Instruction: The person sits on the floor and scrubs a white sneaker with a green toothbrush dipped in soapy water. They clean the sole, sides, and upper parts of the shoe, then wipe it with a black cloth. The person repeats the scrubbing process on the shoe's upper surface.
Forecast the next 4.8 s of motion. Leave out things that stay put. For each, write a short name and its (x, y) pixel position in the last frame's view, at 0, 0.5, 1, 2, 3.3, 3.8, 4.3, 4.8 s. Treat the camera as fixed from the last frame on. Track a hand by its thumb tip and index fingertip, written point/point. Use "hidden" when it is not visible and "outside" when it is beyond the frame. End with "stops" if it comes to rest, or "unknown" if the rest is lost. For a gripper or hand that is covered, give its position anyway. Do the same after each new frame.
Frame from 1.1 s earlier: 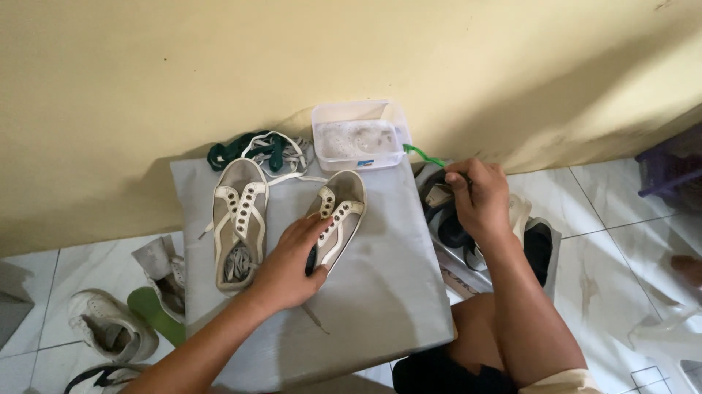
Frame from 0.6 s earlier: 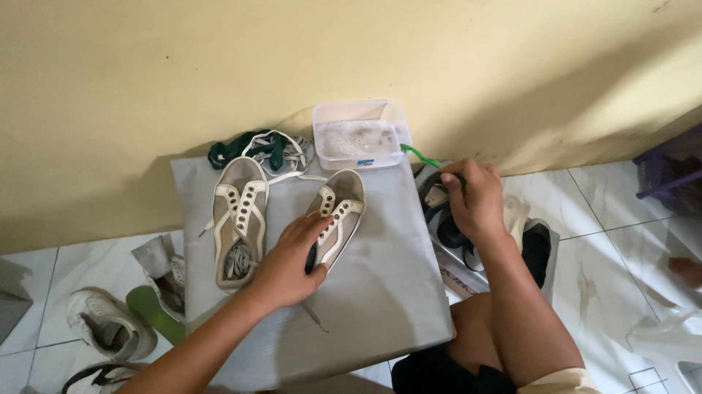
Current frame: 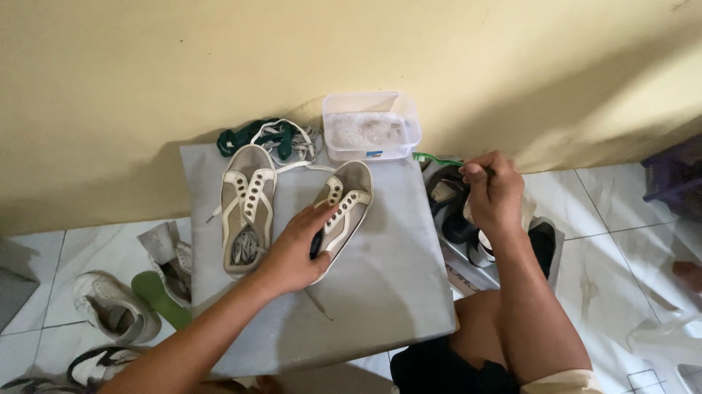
green toothbrush: (445, 162) (396, 180) (389, 189) (388, 180) (393, 182) (401, 185) (398, 188) (395, 185)
left hand: (327, 257)/(336, 205) (313, 263)/(334, 211) (313, 262)/(333, 212) (318, 260)/(322, 210) (318, 259)/(329, 210) stops
right hand: (472, 164)/(468, 168) (429, 179)/(418, 174) (412, 189)/(406, 183) (411, 179)/(405, 175) (416, 180)/(411, 177) (426, 183)/(422, 179) (420, 186)/(416, 183) (418, 184)/(414, 180)

